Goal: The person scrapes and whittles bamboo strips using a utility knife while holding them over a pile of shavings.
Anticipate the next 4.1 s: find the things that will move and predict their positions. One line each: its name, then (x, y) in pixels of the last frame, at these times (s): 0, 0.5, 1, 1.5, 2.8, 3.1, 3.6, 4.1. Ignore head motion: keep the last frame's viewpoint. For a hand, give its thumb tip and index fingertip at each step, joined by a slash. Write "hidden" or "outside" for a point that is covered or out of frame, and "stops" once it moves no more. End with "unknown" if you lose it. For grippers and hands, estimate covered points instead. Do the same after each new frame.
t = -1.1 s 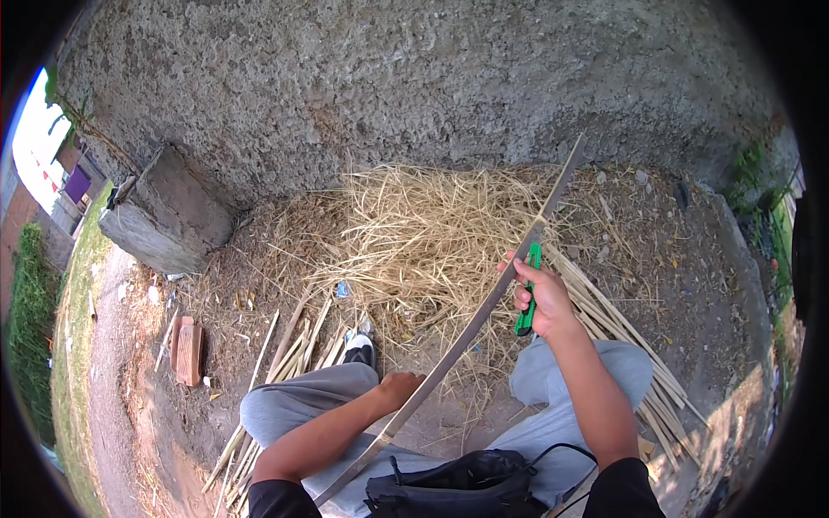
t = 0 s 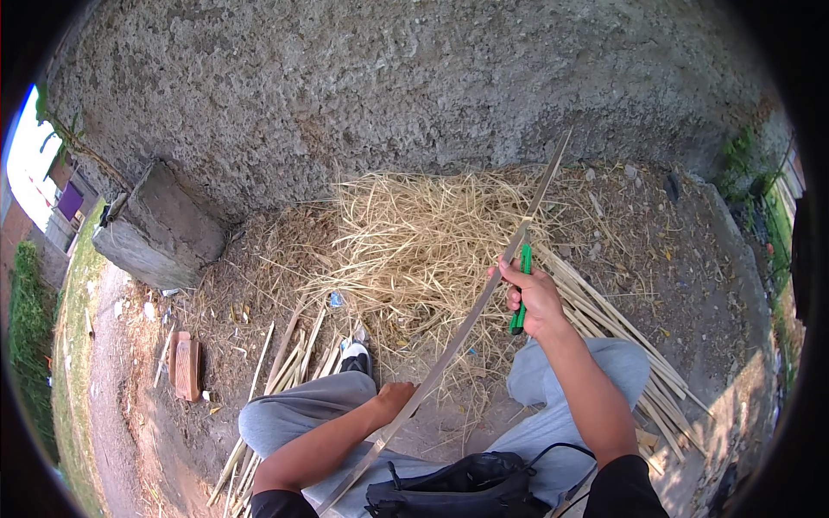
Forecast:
long dark bamboo strip: (464, 332) (472, 335) (471, 344) (472, 341) (490, 320) (492, 316) (468, 303) (463, 315)
green utility knife: (522, 289) (526, 290) (528, 290) (528, 292) (553, 268) (550, 270) (536, 243) (498, 298)
left hand: (416, 405)/(415, 398) (423, 404)/(414, 399) (419, 403)/(421, 396) (419, 402)/(421, 395) (430, 399)/(449, 381) (438, 406)/(455, 386) (435, 377)/(436, 387) (441, 385)/(438, 378)
right hand: (506, 267)/(505, 262) (515, 262)/(507, 259) (516, 260)/(511, 261) (516, 261)/(511, 262) (547, 235)/(541, 234) (544, 237)/(539, 236) (524, 244)/(517, 245) (474, 282)/(472, 284)

